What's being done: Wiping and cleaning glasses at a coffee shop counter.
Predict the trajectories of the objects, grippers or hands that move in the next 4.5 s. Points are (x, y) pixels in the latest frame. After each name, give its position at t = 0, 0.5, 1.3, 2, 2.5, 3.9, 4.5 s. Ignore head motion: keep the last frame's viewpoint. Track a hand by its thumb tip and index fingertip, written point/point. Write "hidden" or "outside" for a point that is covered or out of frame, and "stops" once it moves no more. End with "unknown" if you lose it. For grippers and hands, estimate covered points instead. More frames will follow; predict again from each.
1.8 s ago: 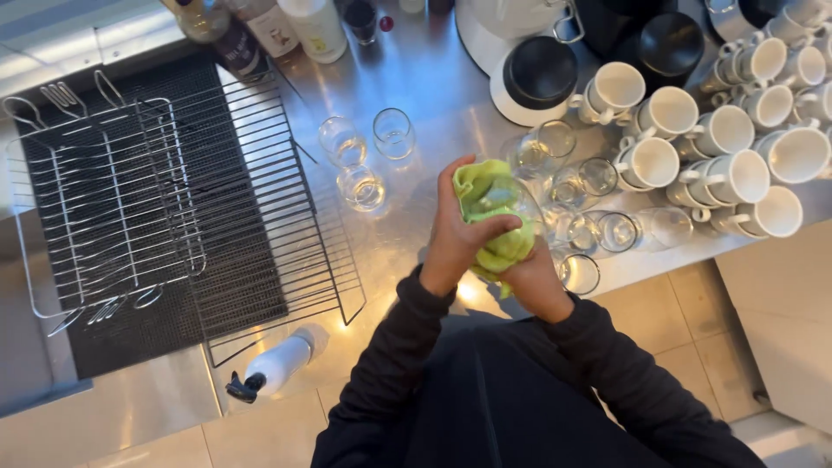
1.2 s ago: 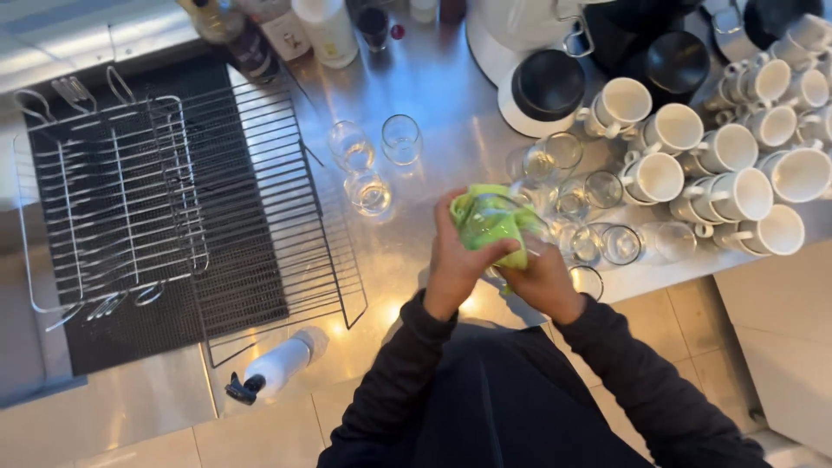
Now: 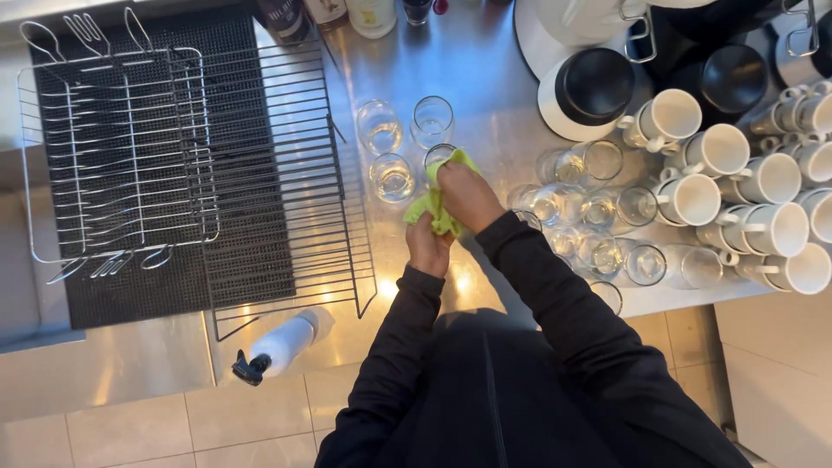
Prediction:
green cleaning cloth: (439, 202) (467, 285) (464, 275) (470, 272) (479, 301) (489, 362) (475, 330)
clear drinking glass: (523, 225) (523, 225) (492, 290) (485, 258) (489, 288) (476, 328) (464, 297)
left hand: (423, 209)/(429, 201) (409, 275)/(427, 264) (486, 298)/(463, 256) (496, 303)/(461, 248) (474, 325)/(482, 276) (467, 382)/(476, 282) (459, 344)/(445, 248)
right hand: (448, 188)/(445, 182) (506, 293)/(505, 261) (476, 320)/(482, 304) (487, 316)/(478, 294) (472, 352)/(467, 305) (476, 366)/(476, 305) (479, 351)/(468, 324)

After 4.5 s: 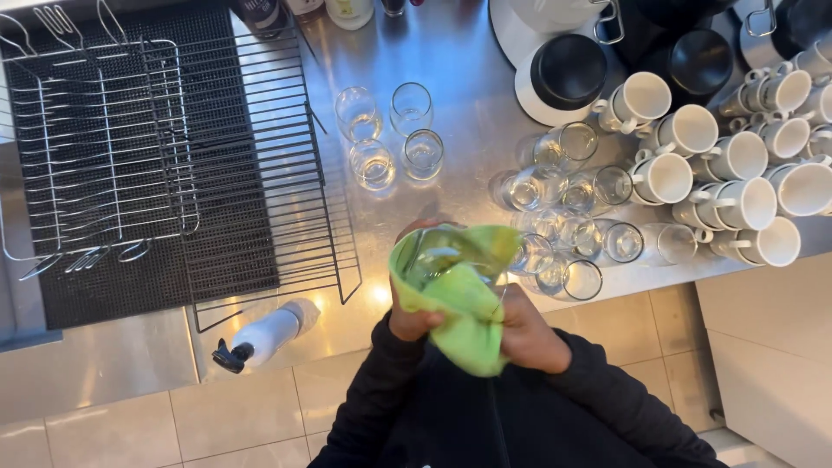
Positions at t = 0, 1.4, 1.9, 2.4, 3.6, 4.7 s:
green cleaning cloth: (460, 296) (476, 133) (498, 310) (506, 348) (617, 370) (632, 352)
clear drinking glass: (449, 263) (454, 102) stops
white spray bottle with black trigger: (266, 334) (266, 334) (266, 334) (266, 334) (518, 147) (576, 300)
left hand: (444, 305)/(430, 215) (456, 180)/(469, 185) (439, 279)/(479, 283) (320, 369)/(322, 373) (547, 168)/(517, 170) (598, 318)/(569, 295)
right hand: (466, 321)/(454, 294) (507, 123)/(490, 104) (512, 358)/(504, 335) (517, 365)/(521, 333) (626, 396)/(631, 370) (644, 376)/(642, 345)

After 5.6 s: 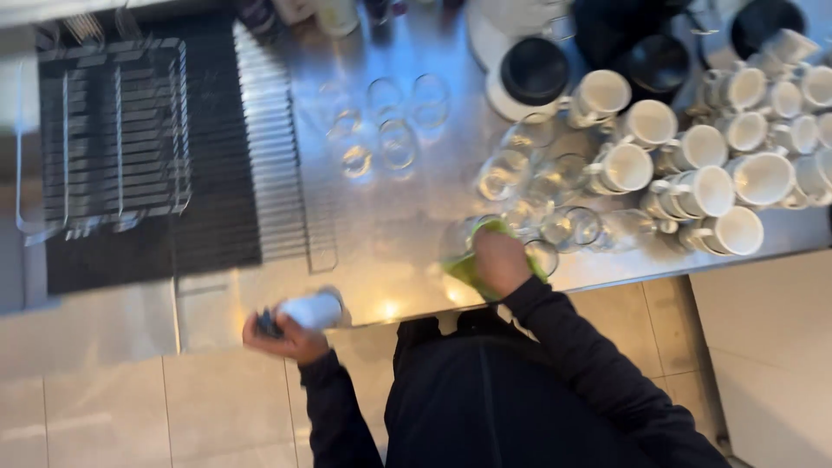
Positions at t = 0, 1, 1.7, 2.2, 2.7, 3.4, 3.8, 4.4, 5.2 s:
green cleaning cloth: (473, 264) (424, 234) (434, 227) (431, 245) (439, 247) (465, 232) (472, 220) (469, 206) (450, 166)
clear drinking glass: (478, 238) (420, 271) (444, 236) (435, 235) (440, 234) (458, 224) (455, 218) (455, 200) (450, 134)
white spray bottle with black trigger: (303, 313) (283, 293) stops
left hand: (276, 312)/(253, 313) (388, 294)/(408, 239) (461, 265)/(421, 213) (433, 238)/(407, 206) (444, 242)/(419, 202) (461, 235)/(442, 189) (456, 226)/(437, 188) (467, 224)/(444, 178) (423, 138)/(456, 140)
right hand: (479, 252)/(480, 245) (450, 312)/(440, 300) (449, 280)/(438, 261) (438, 286)/(429, 269) (445, 277)/(438, 251) (452, 268)/(445, 248) (464, 266)/(453, 251) (467, 263)/(460, 243) (461, 161)/(459, 153)

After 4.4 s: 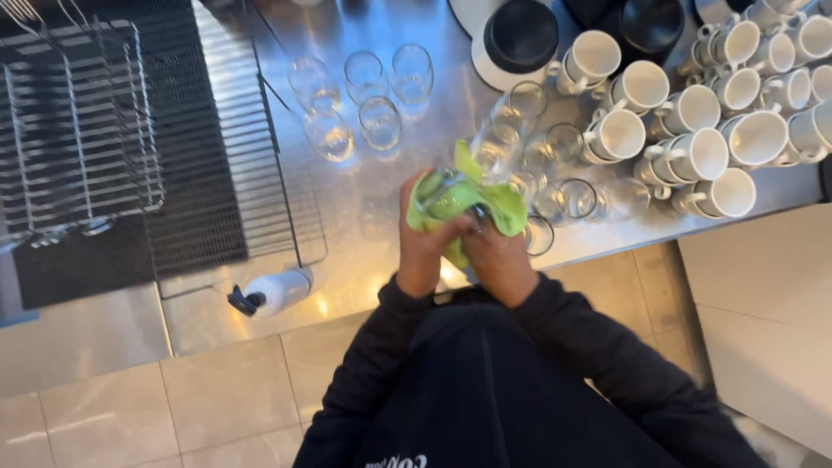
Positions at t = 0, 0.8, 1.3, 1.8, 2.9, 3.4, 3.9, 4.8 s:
green cleaning cloth: (465, 204) (441, 157) (459, 167) (474, 196) (444, 242) (437, 244) (458, 255) (459, 206)
clear drinking glass: (450, 198) (439, 123) stops
clear drinking glass: (494, 147) (494, 147) (494, 147) (488, 167) (463, 209) (471, 223) (469, 219) (462, 206)
left hand: (467, 229)/(438, 178) (410, 128)/(444, 128) (400, 185)/(434, 189) (440, 198)/(453, 198) (455, 248)/(462, 230) (461, 240)/(444, 191) (445, 256)/(457, 209) (457, 221)/(449, 187)
right hand: (465, 260)/(457, 240) (453, 154)/(450, 145) (465, 160)/(461, 139) (486, 184)/(495, 165) (463, 286)/(454, 244) (479, 304)/(462, 262) (472, 307)/(458, 260) (476, 249)/(466, 230)

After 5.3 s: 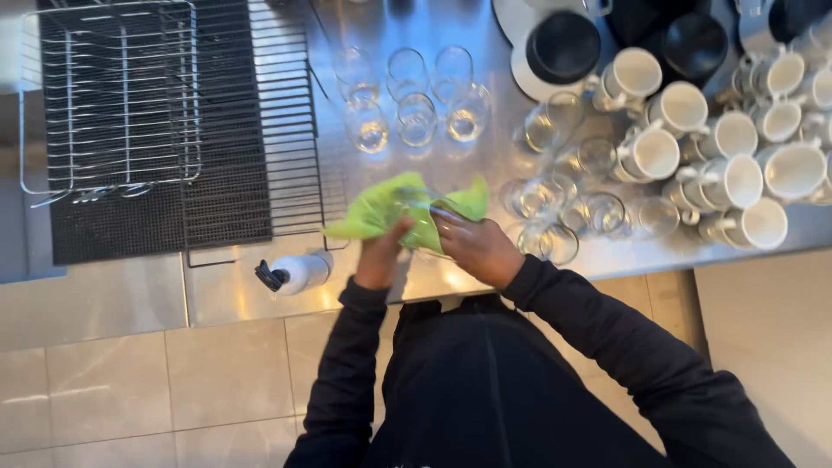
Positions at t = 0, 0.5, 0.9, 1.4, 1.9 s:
green cleaning cloth: (403, 214) (404, 218) (377, 213) (431, 212) (537, 318)
clear drinking glass: (422, 214) (414, 204) (366, 169) (360, 172) (360, 172)
left hand: (403, 214)/(403, 201) (373, 180)/(405, 181) (375, 208)/(390, 207) (349, 229)/(371, 195) (435, 233)/(442, 232)
right hand: (454, 249)/(440, 233) (432, 235)/(423, 222) (379, 181)/(375, 179) (486, 243)/(482, 212) (644, 373)/(629, 354)

